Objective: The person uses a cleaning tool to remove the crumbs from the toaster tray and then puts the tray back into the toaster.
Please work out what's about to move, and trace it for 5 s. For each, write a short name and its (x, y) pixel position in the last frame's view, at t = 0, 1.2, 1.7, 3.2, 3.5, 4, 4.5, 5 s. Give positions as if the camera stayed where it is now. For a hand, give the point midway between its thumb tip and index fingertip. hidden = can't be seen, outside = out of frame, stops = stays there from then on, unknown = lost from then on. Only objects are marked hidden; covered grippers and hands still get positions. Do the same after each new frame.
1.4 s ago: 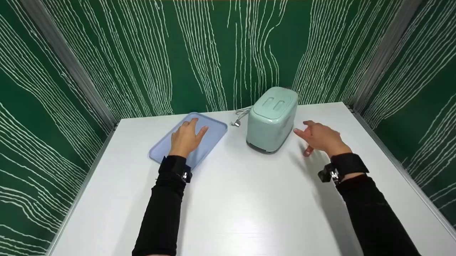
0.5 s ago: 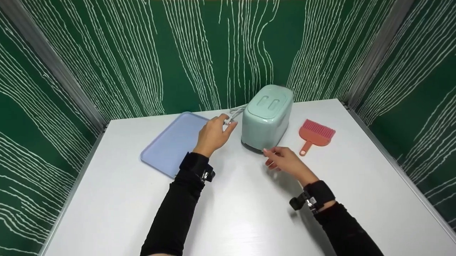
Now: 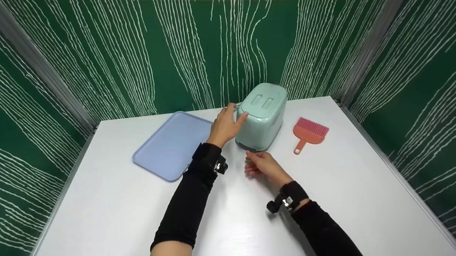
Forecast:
right hand: (255, 155) (256, 145) (256, 146) stops

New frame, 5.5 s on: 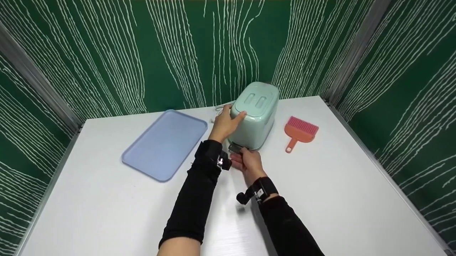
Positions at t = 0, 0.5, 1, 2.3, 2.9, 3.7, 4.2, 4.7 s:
right hand: (247, 148) (246, 149) (246, 149) (245, 151) (244, 154) (243, 157) stops

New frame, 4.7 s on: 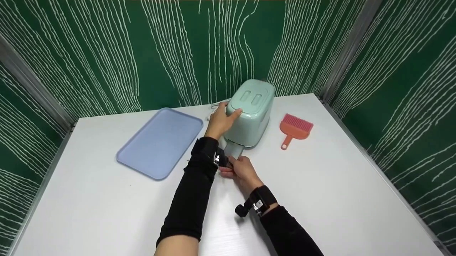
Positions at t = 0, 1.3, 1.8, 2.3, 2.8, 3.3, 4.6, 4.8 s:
metal crumb tray with dark handle: (232, 151) (232, 153) (233, 155) (232, 156) (231, 158) (232, 160) (229, 163) (227, 162)
right hand: (238, 157) (234, 162) (235, 165) (235, 166) (236, 169) (238, 171) (236, 176) (234, 176)

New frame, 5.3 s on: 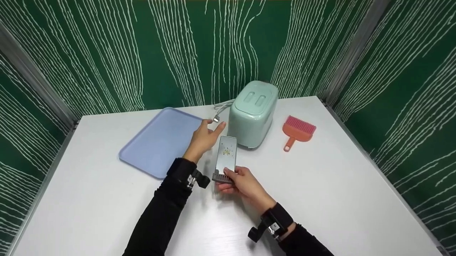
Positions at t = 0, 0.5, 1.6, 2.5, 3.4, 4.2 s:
metal crumb tray with dark handle: (226, 158) (225, 150) (219, 140) (211, 141) (204, 140) (194, 135)
left hand: (228, 120) (226, 131) (223, 148) (220, 150) (212, 147) (201, 142)
right hand: (232, 171) (232, 163) (223, 153) (216, 155) (226, 153) (276, 144)

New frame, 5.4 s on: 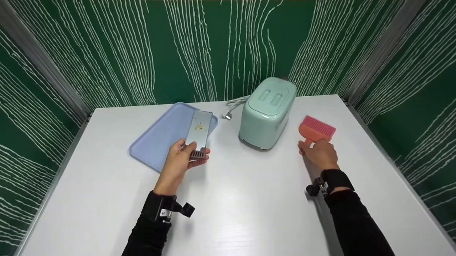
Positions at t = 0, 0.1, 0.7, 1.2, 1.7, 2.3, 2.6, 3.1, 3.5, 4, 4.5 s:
metal crumb tray with dark handle: (198, 133) (198, 133) (195, 132) (195, 132) (195, 132) (194, 133) (191, 134) (185, 134) (181, 134) (176, 135) (173, 137)
orange hand brush with pink bristles: (316, 132) (315, 131) (314, 131) (315, 132) (320, 133) (320, 130) (320, 129) (326, 126) (326, 119) (324, 105) (306, 95)
left hand: (206, 139) (206, 139) (203, 139) (202, 139) (203, 140) (201, 140) (198, 140) (190, 141) (185, 141) (179, 143) (176, 143)
right hand: (315, 148) (314, 148) (322, 145) (324, 146) (331, 146) (330, 141) (332, 142) (339, 142) (338, 135) (336, 124) (322, 117)

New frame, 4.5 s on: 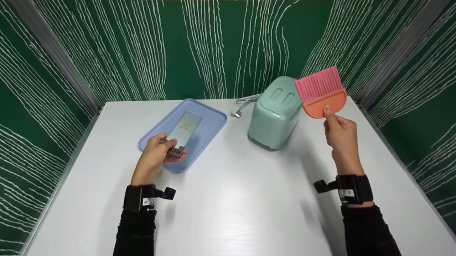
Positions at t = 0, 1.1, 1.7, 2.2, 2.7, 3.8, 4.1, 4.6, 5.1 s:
metal crumb tray with dark handle: (183, 132) (186, 134) (180, 140) (176, 148) (174, 148) (168, 147) (167, 147) (167, 147) (169, 141)
orange hand brush with pink bristles: (322, 95) (222, 110) (201, 125) (193, 131) (192, 130) (186, 131) (186, 131) (187, 131) (192, 131)
right hand: (336, 118) (247, 129) (227, 139) (219, 142) (217, 142) (212, 142) (211, 142) (213, 141) (216, 141)

